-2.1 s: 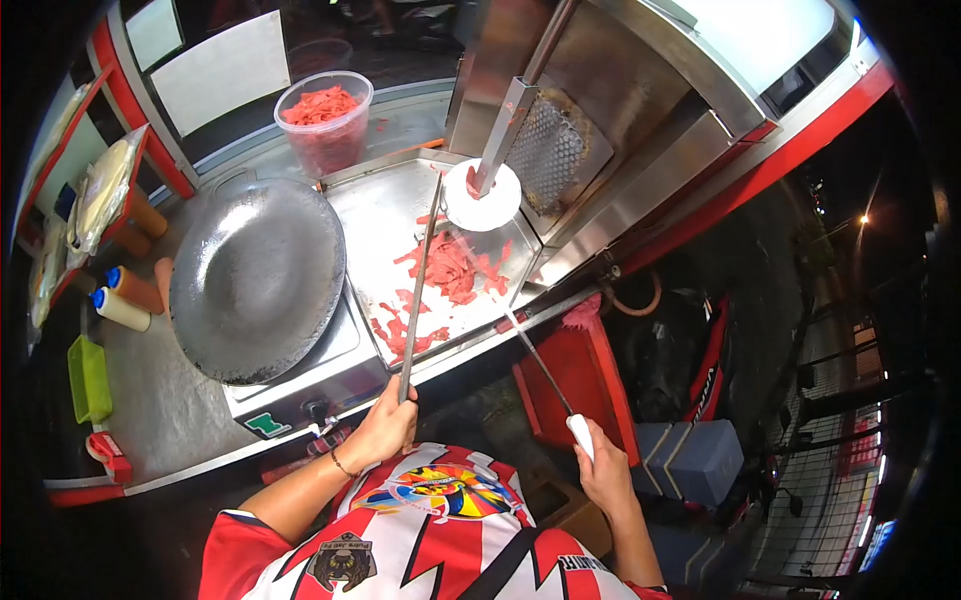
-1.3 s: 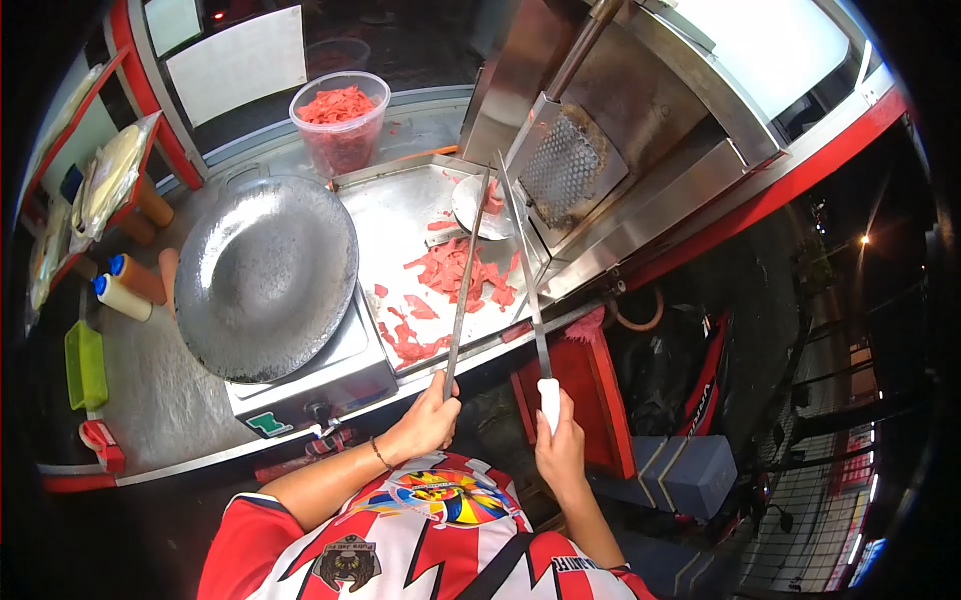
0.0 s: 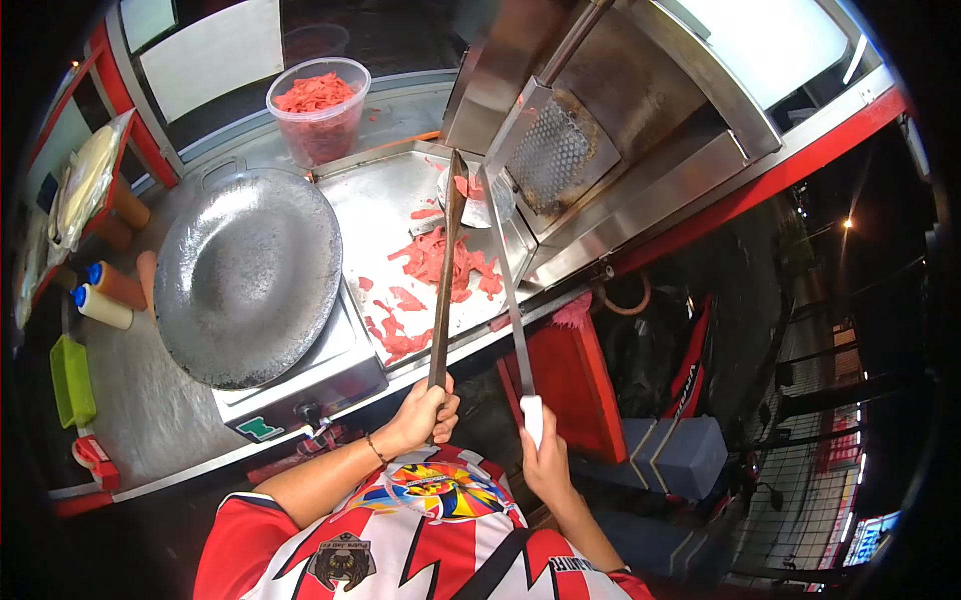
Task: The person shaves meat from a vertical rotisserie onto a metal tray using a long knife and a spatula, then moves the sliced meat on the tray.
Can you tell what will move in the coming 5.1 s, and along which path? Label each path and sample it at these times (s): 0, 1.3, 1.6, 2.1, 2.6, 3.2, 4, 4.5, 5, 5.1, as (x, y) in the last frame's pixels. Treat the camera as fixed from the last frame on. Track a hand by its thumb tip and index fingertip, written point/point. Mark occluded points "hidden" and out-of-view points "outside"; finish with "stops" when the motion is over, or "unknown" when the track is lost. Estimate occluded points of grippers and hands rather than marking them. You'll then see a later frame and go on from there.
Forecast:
long knife with white handle: (517, 327) (520, 334) (504, 316) (522, 333) (542, 316) (526, 324) (567, 331) (561, 321) (553, 326) (551, 327)
long dark wooden spatula: (444, 285) (442, 282) (446, 281) (442, 282) (438, 286) (435, 289) (392, 296) (396, 282) (334, 291) (294, 302)
left hand: (447, 393)/(449, 392) (443, 393)/(445, 392) (451, 394)/(451, 394) (442, 400)/(443, 396) (438, 404)/(439, 400) (433, 406)/(432, 402) (375, 419)/(375, 414) (391, 404)/(391, 398) (266, 425)/(263, 375) (208, 428)/(216, 356)
right hand: (523, 430)/(539, 402) (529, 440)/(547, 408) (508, 409)/(526, 381) (540, 436)/(555, 405) (559, 429)/(576, 395) (552, 428)/(563, 397) (604, 441)/(610, 410) (601, 423)/(607, 394) (612, 431)/(614, 400) (614, 428)/(613, 399)

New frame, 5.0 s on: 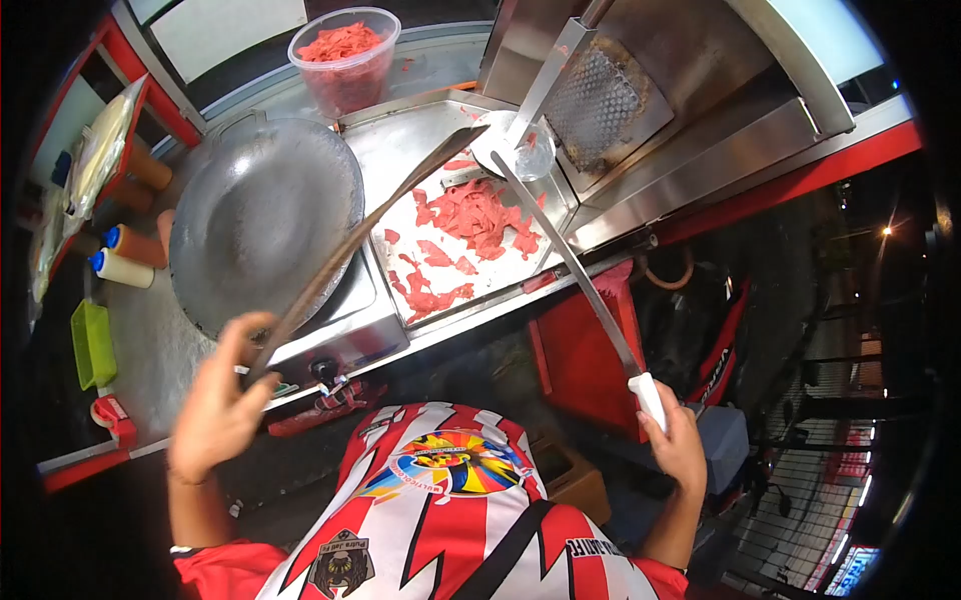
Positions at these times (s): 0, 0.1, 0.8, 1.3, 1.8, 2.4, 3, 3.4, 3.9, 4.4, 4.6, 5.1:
long knife with white handle: (590, 294) (587, 295) (552, 282) (550, 276) (540, 272) (530, 261) (565, 269) (578, 250) (578, 266) (555, 238) stops
long dark wooden spatula: (348, 244) (300, 256) (382, 258) (422, 271) (416, 270) (383, 238) (375, 212) (381, 208) (382, 204) (380, 206) (381, 206) (390, 202)
left hand: (269, 389)/(269, 335) (205, 393)/(212, 318) (315, 347)/(301, 324) (360, 365)/(352, 307) (348, 361)/(347, 294) (301, 295)/(310, 238) (265, 248)/(280, 198) (273, 236)/(285, 194) (270, 232)/(285, 185) (265, 248)/(270, 196) (266, 242)/(275, 187) (275, 229)/(287, 187)
right hand: (641, 417)/(647, 382) (643, 414)/(647, 381) (623, 367)/(619, 324) (615, 349)/(608, 304) (602, 336)/(593, 294) (602, 317)/(587, 275) (641, 317)/(624, 275) (655, 305)/(639, 262) (657, 313)/(637, 270) (643, 284)/(606, 240) (648, 288)/(610, 239) (636, 278)/(602, 234)

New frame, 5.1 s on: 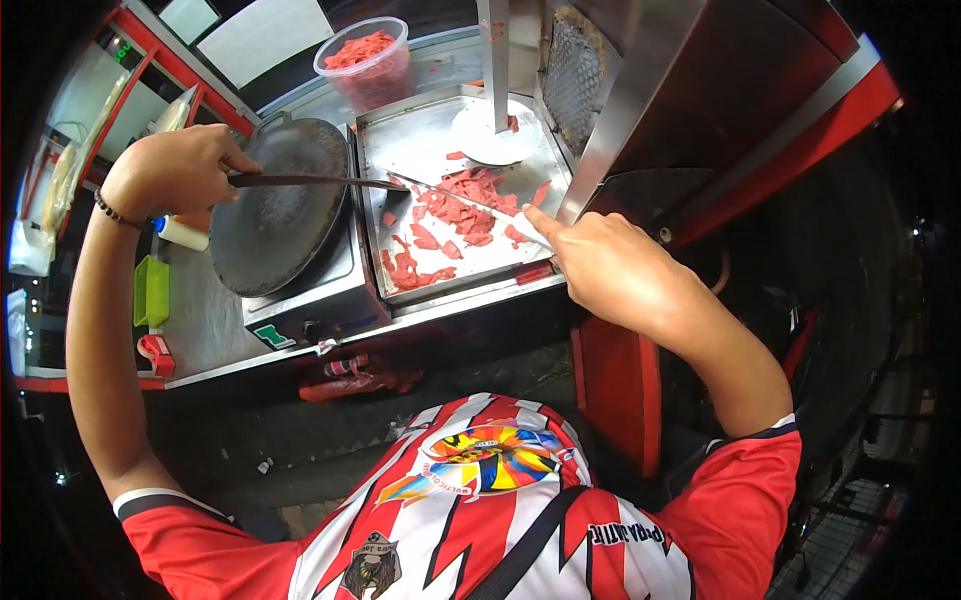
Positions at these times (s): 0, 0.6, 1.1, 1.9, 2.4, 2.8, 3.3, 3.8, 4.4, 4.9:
long knife with white handle: (480, 206) (502, 229) (504, 209) (545, 228) (636, 318) (658, 317) (641, 330) (652, 316) (651, 311) (628, 313)
long dark wooden spatula: (315, 180) (315, 182) (313, 181) (303, 187) (359, 199) (296, 218) (307, 197) (384, 209) (312, 228) (343, 229)
pile of red sliced meat: (464, 206) (464, 206) (464, 206) (464, 206) (461, 211) (419, 243) (412, 246) (412, 254) stops
left hand: (220, 199)/(241, 173) (218, 202)/(241, 175) (217, 204)/(241, 178) (201, 219)/(228, 183) (251, 244)/(290, 195) (191, 285)/(216, 230) (229, 243)/(249, 201) (306, 243)/(340, 201) (201, 306)/(222, 241) (245, 290)/(273, 236)
right hand: (579, 258)/(541, 207) (619, 288)/(578, 233) (620, 263)/(579, 211) (663, 289)/(626, 235) (752, 424)/(739, 357) (753, 444)/(755, 377) (744, 447)/(743, 385) (751, 442)/(751, 381) (743, 442)/(744, 386) (727, 421)/(724, 364)

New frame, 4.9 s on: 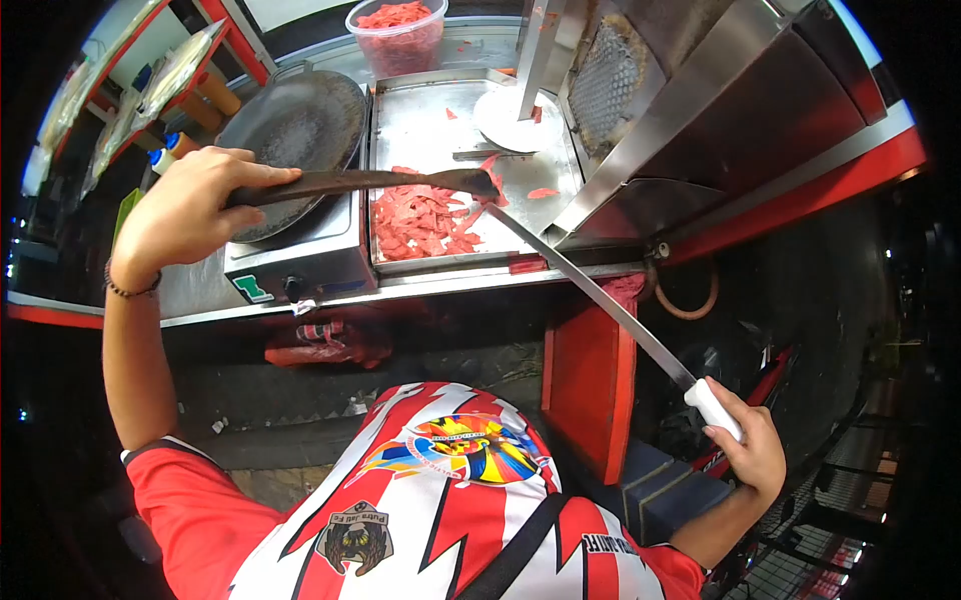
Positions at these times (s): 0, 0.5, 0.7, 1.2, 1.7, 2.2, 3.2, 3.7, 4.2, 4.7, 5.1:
long knife with white handle: (623, 316) (612, 292) (607, 301) (596, 270) (579, 251) (590, 273) (611, 276) (593, 285) (578, 273) (590, 296) (621, 288)
long dark wooden spatula: (357, 180) (345, 186) (328, 181) (341, 175) (353, 163) (358, 170) (334, 168) (342, 191) (352, 188) (356, 193) (332, 189)
left hand: (240, 227)/(282, 173) (235, 222)/(278, 176) (217, 225)/(256, 174) (232, 211)/(270, 166) (249, 186)/(279, 152) (246, 195)/(283, 157) (213, 214)/(254, 158) (229, 230)/(271, 182) (238, 225)/(282, 179) (249, 227)/(288, 183) (213, 237)/(251, 182)
right hand: (705, 435)/(709, 380) (678, 392)/(679, 337) (681, 398)/(681, 341) (667, 367)/(667, 308) (657, 339)/(650, 282) (672, 361)/(661, 301) (693, 390)/(691, 324) (671, 382)/(667, 321) (650, 368)/(646, 307) (669, 395)/(661, 331) (685, 390)/(686, 324)

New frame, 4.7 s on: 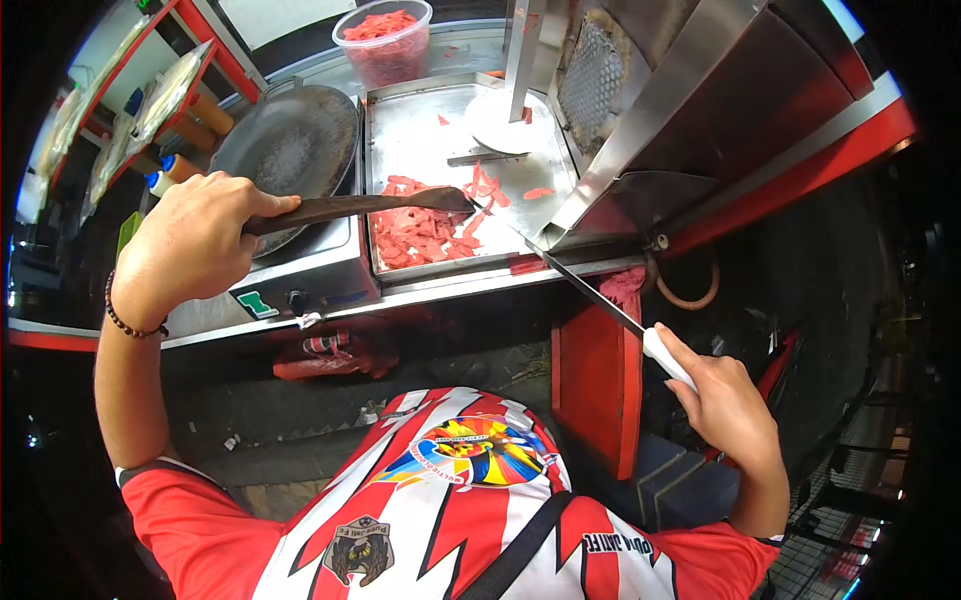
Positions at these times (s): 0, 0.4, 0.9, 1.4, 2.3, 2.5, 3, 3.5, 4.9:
long knife with white handle: (590, 292) (620, 283) (589, 268) (590, 278) (592, 295) (629, 304) (629, 338) (637, 295) (615, 267)
long dark wooden spatula: (353, 206) (330, 202) (344, 197) (348, 196) (353, 197) (324, 189) (411, 183) (342, 194) (342, 169)
left hand: (250, 245)/(285, 200) (216, 257)/(250, 201) (235, 248)/(268, 194) (242, 242)/(278, 191) (248, 233)/(287, 188) (208, 231)/(248, 178) (298, 218)/(340, 174) (265, 306)/(273, 263) (282, 279)/(285, 234)
right hand: (675, 386)/(663, 323) (691, 379)/(687, 314) (667, 360)/(659, 299) unknown

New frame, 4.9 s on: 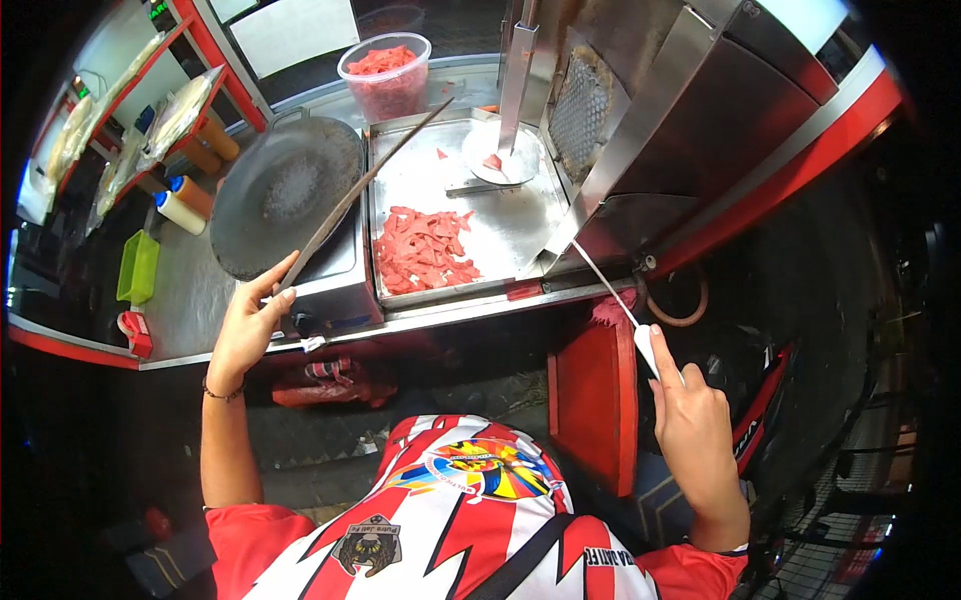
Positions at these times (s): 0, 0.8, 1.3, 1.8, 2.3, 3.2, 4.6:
long knife with white handle: (605, 283) (605, 320) (583, 314) (580, 309) (590, 312) (591, 301) (623, 317)
long dark wooden spatula: (350, 196) (374, 236) (378, 231) (381, 223) (387, 213) (379, 210) (399, 201)
left hand: (292, 297)/(295, 256) (278, 299)/(301, 254) (271, 281)/(302, 237) (280, 258)/(313, 221) (282, 241)/(317, 208) (271, 236)/(308, 201) (249, 203)/(290, 180)
right hand: (664, 389)/(663, 332) (667, 425)/(671, 370) (639, 407)/(643, 355) (632, 402)/(636, 349) (653, 401)/(649, 349) (655, 389)/(650, 338) (663, 412)/(655, 358)

